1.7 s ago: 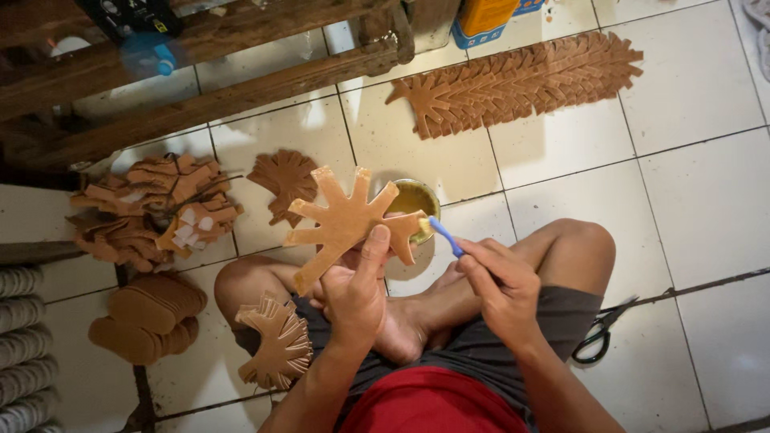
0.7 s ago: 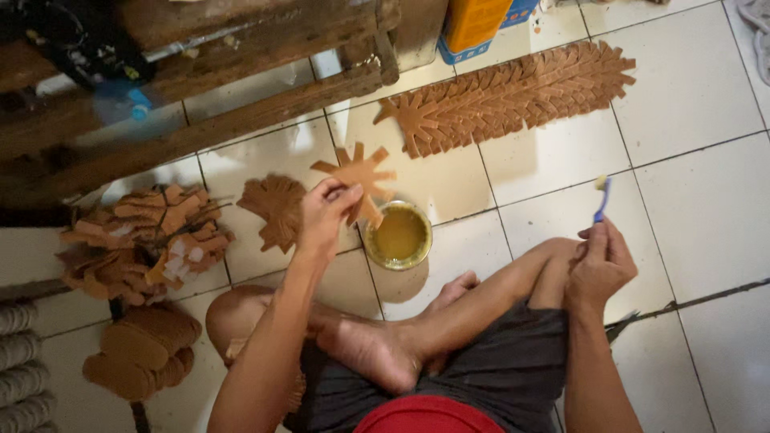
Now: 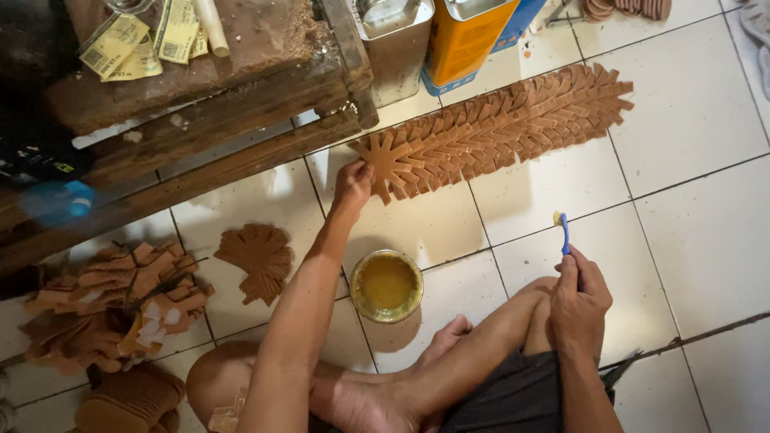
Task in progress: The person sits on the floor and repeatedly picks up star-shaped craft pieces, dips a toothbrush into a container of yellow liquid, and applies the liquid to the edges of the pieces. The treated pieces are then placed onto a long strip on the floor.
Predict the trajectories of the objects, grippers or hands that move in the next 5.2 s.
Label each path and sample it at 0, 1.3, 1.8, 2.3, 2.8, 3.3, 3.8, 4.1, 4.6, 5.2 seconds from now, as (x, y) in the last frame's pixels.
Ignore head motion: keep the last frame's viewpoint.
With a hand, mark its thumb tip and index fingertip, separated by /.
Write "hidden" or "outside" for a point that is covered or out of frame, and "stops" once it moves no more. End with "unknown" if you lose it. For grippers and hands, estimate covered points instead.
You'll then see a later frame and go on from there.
blue toothbrush: (565, 238) (519, 241) (411, 263) (568, 254) (468, 257) (446, 285) (410, 302) (402, 360) (398, 351) (461, 283)
tan star-shaped cutout: (256, 257) (257, 247) (259, 239) stops
left hand: (375, 160)/(376, 175) (277, 240)/(247, 234) (260, 235)/(249, 240) (260, 264)/(230, 249) (278, 417)/(241, 412) (286, 405)/(267, 414) (287, 411)/(291, 391) (329, 403)/(337, 373) (331, 419)/(344, 373) (349, 411)/(358, 372)
right hand: (568, 259)/(565, 248) (522, 263)/(520, 250) (424, 271)/(419, 262) (585, 287)/(579, 265) (483, 277)/(469, 256) (465, 303)/(448, 287) (433, 325)/(416, 306) (434, 383)/(418, 362) (429, 373)/(411, 351) (481, 316)/(469, 292)

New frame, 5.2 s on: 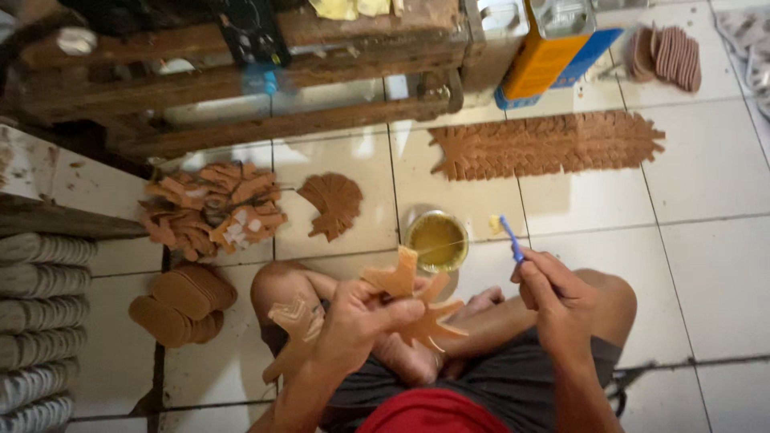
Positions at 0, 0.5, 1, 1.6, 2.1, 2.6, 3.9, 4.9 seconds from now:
blue toothbrush: (513, 241) (463, 276) (472, 278) (485, 279) (478, 271) (535, 251) (441, 250) (483, 248)
tan star-shaped cutout: (416, 306) (412, 307) (416, 312) (399, 277) (403, 280) (397, 276) (369, 270) (392, 237)
left hand: (413, 304)/(422, 281) (412, 295)/(422, 272) (416, 299)/(427, 277) (412, 297)/(421, 278) (418, 303)/(433, 273) (411, 280)/(414, 257) (372, 267)/(377, 250) (410, 246)/(420, 232)
right hand: (525, 269)/(518, 249) (489, 296)/(479, 275) (500, 299)/(490, 278) (510, 304)/(501, 284) (506, 294)/(498, 275) (542, 276)/(535, 264) (450, 261)/(449, 254) (501, 271)/(496, 247)

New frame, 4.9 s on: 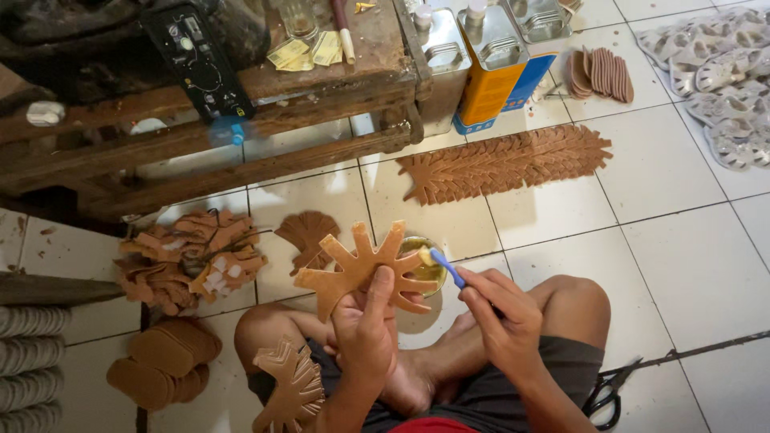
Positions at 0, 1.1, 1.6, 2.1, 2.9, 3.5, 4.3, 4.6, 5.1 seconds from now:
blue toothbrush: (450, 268) (449, 276) (456, 261) (477, 267) (446, 277) (583, 245) (573, 255) (563, 260) (560, 262)
tan star-shaped cutout: (363, 268) (347, 267) (360, 267) (364, 263) (353, 254) (355, 243) (413, 185) stops
left hand: (380, 274)/(389, 260) (377, 270)/(395, 272) (381, 273)/(399, 277) (376, 271)/(397, 261) (386, 262)/(398, 252) (379, 260)/(384, 250) (401, 202)/(403, 209) stops
right hand: (469, 288)/(461, 266) (464, 300)/(456, 279) (475, 286)/(472, 266) (463, 292)/(456, 280) (463, 299)/(455, 277) (586, 260)/(572, 254) (575, 274)/(570, 268) (568, 279)/(564, 272) (564, 278)/(563, 272)

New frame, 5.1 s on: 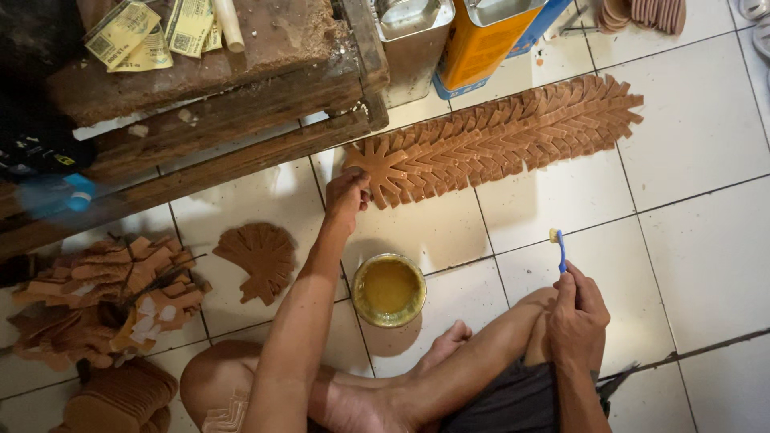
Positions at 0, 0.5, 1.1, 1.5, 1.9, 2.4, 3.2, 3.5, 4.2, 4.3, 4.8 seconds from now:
blue toothbrush: (562, 254) (558, 248) (510, 246) (405, 251) (403, 263) (637, 241) (443, 343) (455, 370) (470, 345) (453, 371) (445, 332)
tan star-shaped cutout: (259, 255) (259, 255) (259, 255) (259, 255) (258, 236) (274, 308) outside outside outside outside outside
left hand: (368, 175)/(371, 177) (316, 214)/(311, 203) (222, 359)/(216, 344) (269, 255)/(260, 247) (269, 231)/(263, 231) (263, 284)/(264, 282) (363, 411)/(374, 363) (364, 414)/(377, 367) (361, 423)/(377, 383) (354, 422)/(370, 379) (359, 431)/(377, 388)
right hand: (566, 276)/(564, 264) (564, 270)/(561, 258) (517, 265)/(516, 252) (421, 266)/(417, 252) (414, 272)/(413, 267) (645, 281)/(643, 259) (465, 376)/(449, 351) (478, 384)/(466, 361) (494, 379)/(486, 352) (480, 395)/(467, 370) (478, 361)/(470, 338)

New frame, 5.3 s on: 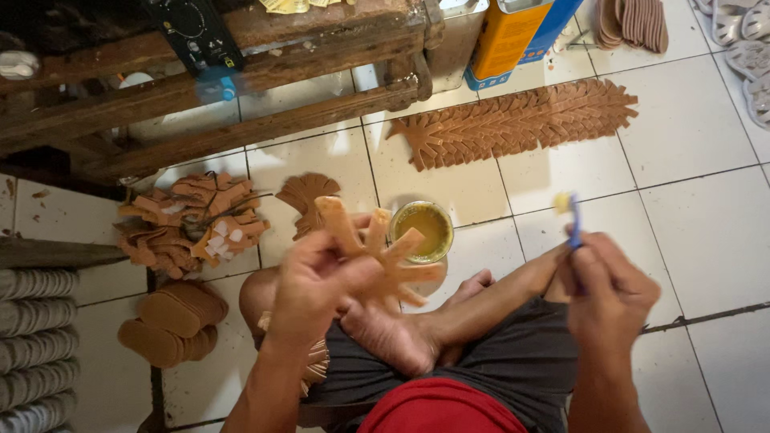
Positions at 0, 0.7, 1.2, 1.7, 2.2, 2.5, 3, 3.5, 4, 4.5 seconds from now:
blue toothbrush: (574, 226) (464, 259) (536, 205) (462, 256) (477, 268) (471, 272) (478, 264) (443, 231) (444, 241) (483, 246)
tan star-shaped cutout: (379, 265) (399, 280) (389, 267) (389, 280) (394, 286) (388, 286) (384, 286) (379, 287) (355, 272) (388, 250)
left hand: (372, 266)/(380, 238) (396, 281)/(414, 260) (392, 286)/(389, 254) (404, 282)/(415, 256) (407, 289)/(417, 259) (400, 288)/(415, 261) (399, 290)/(411, 263) (388, 292)/(399, 265) (363, 274)/(368, 257) (412, 253)/(410, 234)
right hand: (580, 250)/(573, 230) (489, 273)/(481, 254) (539, 232)/(529, 229) (488, 276)/(479, 257) (499, 280)/(487, 258) (497, 284)/(486, 262) (498, 276)/(486, 257) (469, 252)/(460, 237) (468, 253)/(464, 243) (503, 269)/(495, 249)

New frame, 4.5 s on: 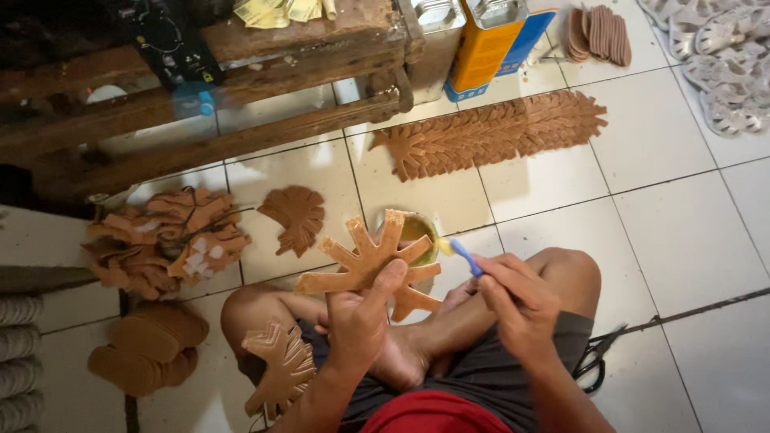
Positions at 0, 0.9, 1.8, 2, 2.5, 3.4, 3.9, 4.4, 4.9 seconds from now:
blue toothbrush: (467, 257) (456, 263) (478, 250) (471, 229) (441, 244) (538, 206) (552, 222) (543, 226) (537, 227)
tan star-shaped cutout: (373, 265) (363, 257) (369, 253) (363, 252) (332, 237) (338, 222) (375, 186) (389, 168) (384, 172)
left hand: (397, 267)/(394, 247) (385, 262)/(380, 245) (385, 257)/(382, 238) (399, 256)/(392, 225) (377, 238)/(364, 211) (349, 225)/(354, 227) (365, 192)/(368, 194) (379, 169)/(379, 181) (376, 172)/(379, 177)
right hand: (486, 279)/(478, 260) (478, 284)/(469, 266) (469, 269)/(462, 269) (465, 256)/(462, 242) (459, 266)/(451, 244) (546, 236)/(543, 228) (556, 240)/(552, 233) (547, 243)/(546, 238) (543, 244)/(542, 239)

